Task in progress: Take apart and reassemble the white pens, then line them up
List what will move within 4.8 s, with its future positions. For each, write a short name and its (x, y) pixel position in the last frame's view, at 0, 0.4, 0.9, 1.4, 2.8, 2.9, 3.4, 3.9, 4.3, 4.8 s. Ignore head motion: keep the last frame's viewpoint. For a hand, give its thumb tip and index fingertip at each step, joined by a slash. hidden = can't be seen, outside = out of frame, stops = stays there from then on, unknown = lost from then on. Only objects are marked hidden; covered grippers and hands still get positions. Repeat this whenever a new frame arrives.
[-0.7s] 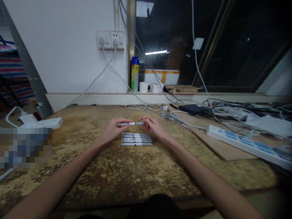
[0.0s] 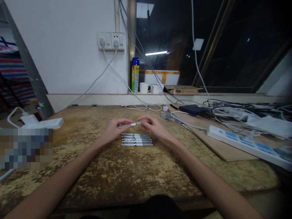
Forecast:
white pen with grey grip: (132, 125) (133, 125) (132, 124) (130, 124) (155, 119) (156, 118) (158, 116) stops
left hand: (133, 126)/(135, 124) (134, 126)/(135, 125) (134, 125)/(134, 121) (134, 123)/(135, 122) (127, 119)/(129, 121) (127, 119)/(129, 121) (126, 119)/(129, 121) (124, 125)/(127, 126) (123, 128)/(128, 130) (123, 128)/(129, 131)
right hand: (141, 122)/(138, 121) (141, 121)/(138, 121) (140, 120)/(137, 123) (138, 120)/(134, 119) (167, 105)/(164, 112) (168, 104)/(166, 110) (170, 103)/(168, 108) stops

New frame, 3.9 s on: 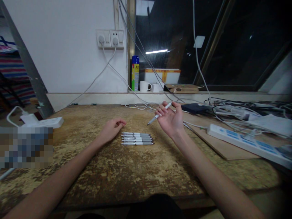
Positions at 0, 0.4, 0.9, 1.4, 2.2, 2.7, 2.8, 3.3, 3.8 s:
white pen with grey grip: (159, 114) (160, 113) (159, 114) (158, 114) (138, 123) (136, 128) (136, 130) (135, 132) (134, 132)
left hand: (124, 124)/(127, 125) (122, 126)/(128, 128) (123, 127)/(128, 130) (122, 128)/(128, 131) (133, 127)/(135, 122) (128, 127)/(128, 128) (128, 130)/(128, 131) (125, 128)/(125, 133) (119, 123)/(115, 130)
right hand: (171, 101)/(170, 106) (172, 100)/(170, 105) (172, 100)/(169, 106) (171, 100)/(168, 106) (139, 124)/(137, 123) (144, 124)/(144, 126) (144, 127)/(143, 129) (144, 128)/(141, 130) (155, 123)/(150, 126)

